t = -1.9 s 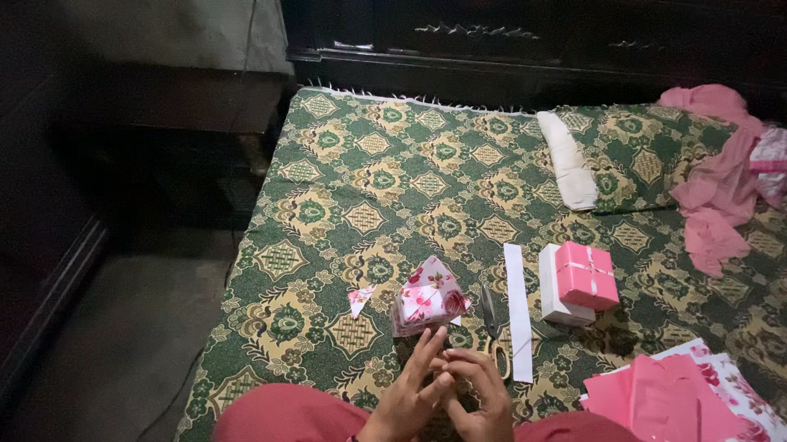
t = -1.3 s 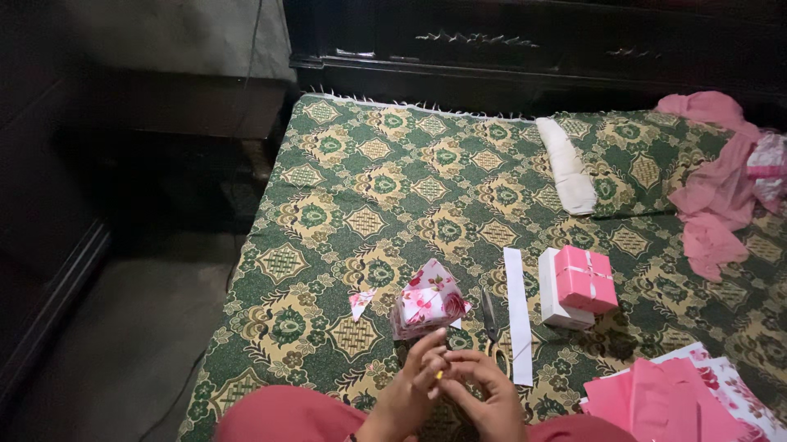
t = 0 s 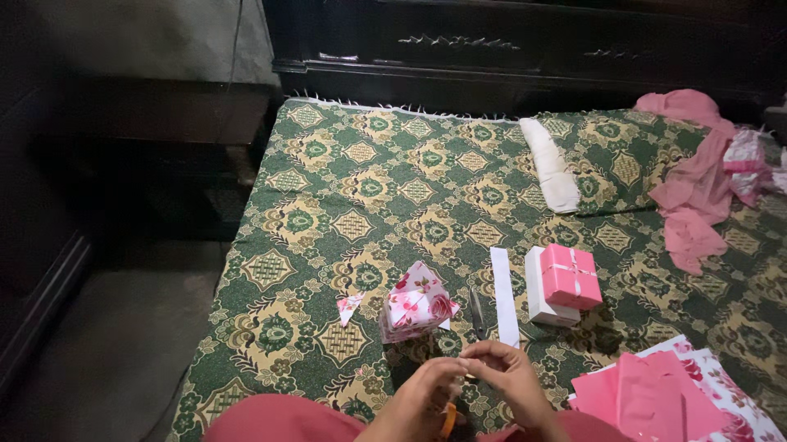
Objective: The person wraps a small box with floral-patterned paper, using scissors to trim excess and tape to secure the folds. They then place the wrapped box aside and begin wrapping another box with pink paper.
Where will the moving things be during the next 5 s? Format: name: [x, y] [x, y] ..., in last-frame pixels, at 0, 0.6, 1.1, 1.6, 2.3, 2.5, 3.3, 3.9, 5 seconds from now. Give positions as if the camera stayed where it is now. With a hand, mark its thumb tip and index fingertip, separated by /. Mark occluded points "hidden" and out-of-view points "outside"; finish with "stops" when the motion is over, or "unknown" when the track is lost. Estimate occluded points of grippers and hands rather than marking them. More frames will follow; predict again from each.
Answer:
gold-handled scissors: [478, 329] [477, 337] [486, 324] [473, 403] [463, 409] [463, 411] [490, 322] [474, 292] [474, 292]
orange tape roll: [448, 420] [445, 426] [404, 393] [386, 391] [390, 406] [390, 403] [400, 403] [408, 404] [415, 407]
left hand: [453, 403]/[462, 372] [452, 428]/[465, 372] [423, 396]/[424, 339] [394, 391]/[411, 342] [401, 410]/[419, 357] [397, 406]/[416, 355] [412, 408]/[428, 363] [423, 410]/[436, 359] [416, 409]/[440, 370]
right hand: [469, 362]/[464, 354] [473, 361]/[490, 335] [482, 338]/[491, 322] outside/[476, 421] outside/[460, 441] outside/[463, 441] [484, 348]/[499, 341] [442, 369]/[447, 333] [447, 365]/[441, 356]

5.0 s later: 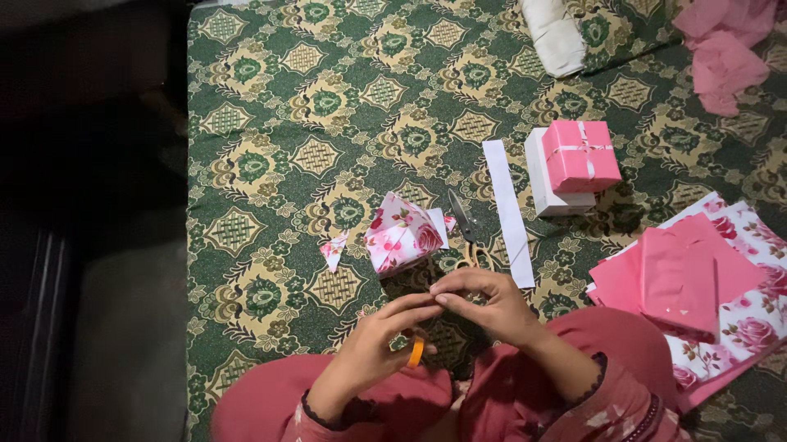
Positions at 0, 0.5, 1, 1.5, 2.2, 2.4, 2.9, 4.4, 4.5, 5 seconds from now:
orange tape roll: [417, 352] [409, 312] [411, 307] [409, 298] [379, 250] [415, 295] [414, 310] hidden hidden hidden
left hand: [418, 352]/[438, 309] [401, 304]/[416, 275] [400, 301]/[406, 283] [424, 290]/[415, 259] [398, 243]/[376, 202] [401, 279]/[412, 244] [404, 300]/[389, 227] [413, 307]/[419, 248] [412, 300]/[419, 246] [413, 295]/[421, 251]
right hand: [446, 300]/[439, 291] [459, 259]/[522, 196] [431, 264]/[480, 203] [426, 267]/[456, 214] [437, 266]/[460, 221] [439, 266]/[459, 218] [451, 269]/[444, 246] [434, 243]/[432, 230] [433, 243]/[431, 231] [436, 220]/[453, 199]

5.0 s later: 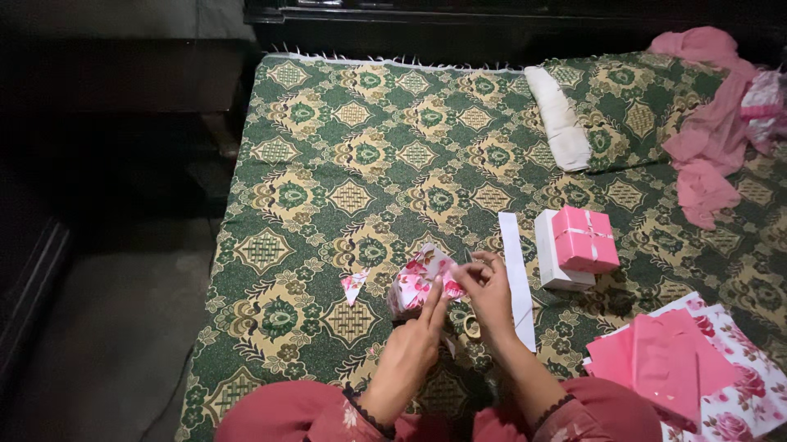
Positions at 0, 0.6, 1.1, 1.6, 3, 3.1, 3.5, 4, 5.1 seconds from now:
small box wrapped in floral paper: [424, 282] [426, 278] [431, 280] [431, 291] [431, 291] [431, 291] [431, 291] [433, 289] [440, 285]
gold-handled scissors: [471, 312] hidden hidden [478, 292] [478, 302] [479, 301] [477, 302] [520, 327] [431, 334]
orange tape roll: hidden [431, 353] [432, 356] [419, 356] hidden hidden hidden [420, 376] [420, 376]
left hand: [423, 336]/[438, 295] [420, 335]/[422, 277] [419, 348]/[427, 287] [432, 355]/[429, 331] [433, 362]/[432, 359] [434, 365]/[443, 362] [437, 372]/[451, 359] [415, 271]/[411, 263] [435, 267]/[432, 267]
right hand: [456, 269]/[472, 253] [439, 298]/[462, 259] [444, 314]/[472, 255] [472, 323]/[487, 291] [469, 327]/[492, 310] [470, 325]/[493, 308] [473, 317]/[498, 308] [493, 342]/[485, 345] [430, 348]/[415, 370]

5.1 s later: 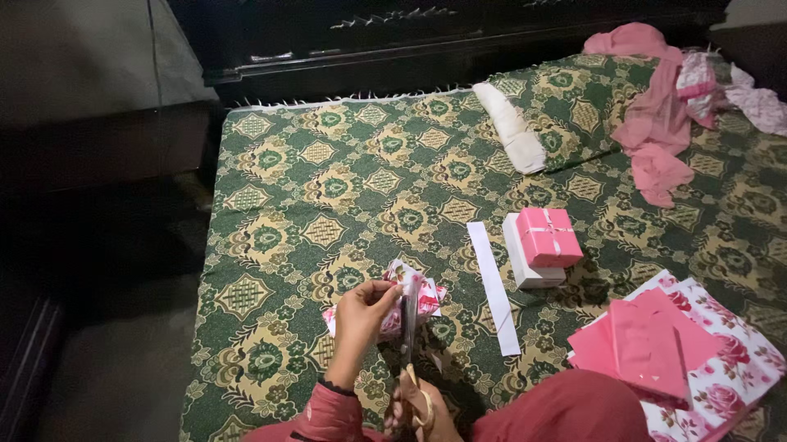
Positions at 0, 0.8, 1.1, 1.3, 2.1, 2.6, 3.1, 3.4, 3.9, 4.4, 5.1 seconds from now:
small box wrapped in floral paper: [407, 307] [401, 306] [400, 306] [398, 306] [401, 306] [398, 302] [403, 301] [401, 302] [402, 302] [399, 295] [423, 321]
gold-handled scissors: [408, 356] [410, 349] [409, 351] [412, 351] [450, 375] [457, 315] [451, 295] [443, 289] [442, 289] [465, 265] [443, 276]
small rounded floral paper scrap: hidden hidden hidden hidden hidden hidden hidden hidden hidden [374, 273] [344, 227]
left hand: [397, 290]/[395, 290] [394, 293]/[393, 293] [392, 293]/[392, 294] [392, 293]/[392, 293] [396, 281]/[394, 276] [392, 277]/[394, 281] [393, 283]/[396, 282] [394, 285]/[395, 284] [396, 285]/[397, 287] [357, 269]/[361, 266] [415, 318]/[402, 289]
right hand: [408, 371]/[398, 396] [406, 369]/[405, 386] [398, 377]/[405, 389] [409, 369]/[411, 385] [474, 407]/[489, 407] [483, 341]/[496, 344] [474, 324]/[486, 322] [465, 320]/[479, 312] [462, 321]/[475, 314] [470, 293]/[473, 294] [457, 330]/[453, 280]

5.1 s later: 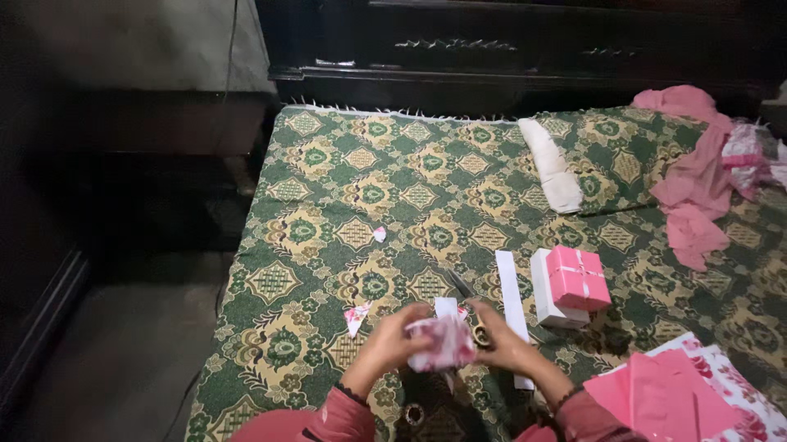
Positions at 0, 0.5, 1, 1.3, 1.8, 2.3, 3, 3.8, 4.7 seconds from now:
small box wrapped in floral paper: [440, 343] [419, 323] [415, 323] [427, 324] [435, 326] [432, 328] [427, 327] [403, 311] [397, 303]
left hand: [435, 338]/[425, 307] [416, 302]/[414, 294] [417, 301]/[422, 296] [421, 309]/[429, 296] [428, 324]/[441, 312] [429, 342]/[439, 330] [420, 309]/[409, 283] [384, 310]/[387, 291] [352, 300]/[350, 287]
right hand: [469, 358]/[472, 308] [421, 358]/[438, 305] [428, 349]/[426, 320] [435, 344]/[461, 298] [435, 349]/[451, 301] [440, 352]/[439, 304] [435, 342]/[421, 327] [456, 336]/[456, 314] [423, 413]/[422, 384]

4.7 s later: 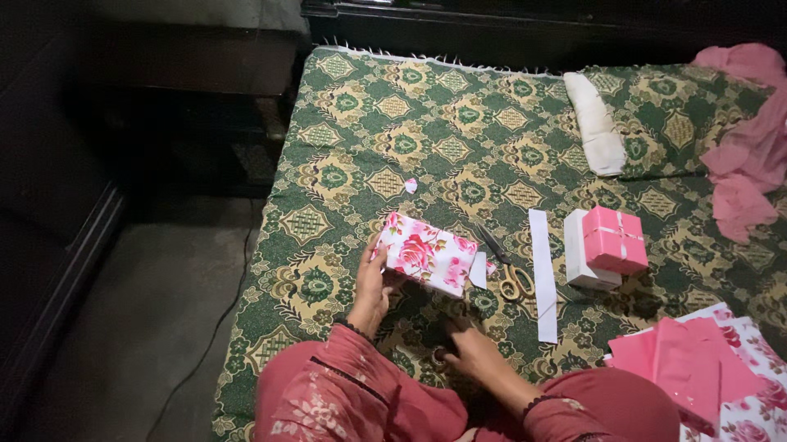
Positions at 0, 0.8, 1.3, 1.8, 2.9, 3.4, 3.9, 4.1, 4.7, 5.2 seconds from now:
small box wrapped in floral paper: [427, 254] [438, 279] stops
orange tape roll: [440, 356] [474, 298] [483, 290] [483, 292] [464, 299] [459, 295] [459, 304] [462, 308] [456, 298] [457, 303]
left hand: [382, 248]/[380, 237] [404, 274]/[398, 262] [456, 290]/[462, 276] [463, 295]/[465, 288] [453, 294]/[455, 286] [445, 289]/[445, 285] [448, 296]/[454, 289] [448, 287]/[449, 269] [452, 303]/[435, 276] [449, 304]/[449, 295]
right hand: [445, 358]/[446, 332] [476, 300]/[471, 295] [484, 292]/[477, 281] [481, 296]/[476, 283] [462, 311]/[473, 270] [460, 307]/[462, 273] [464, 307]/[456, 300] [466, 303]/[457, 300] [460, 306]/[454, 281] [459, 314]/[455, 288]

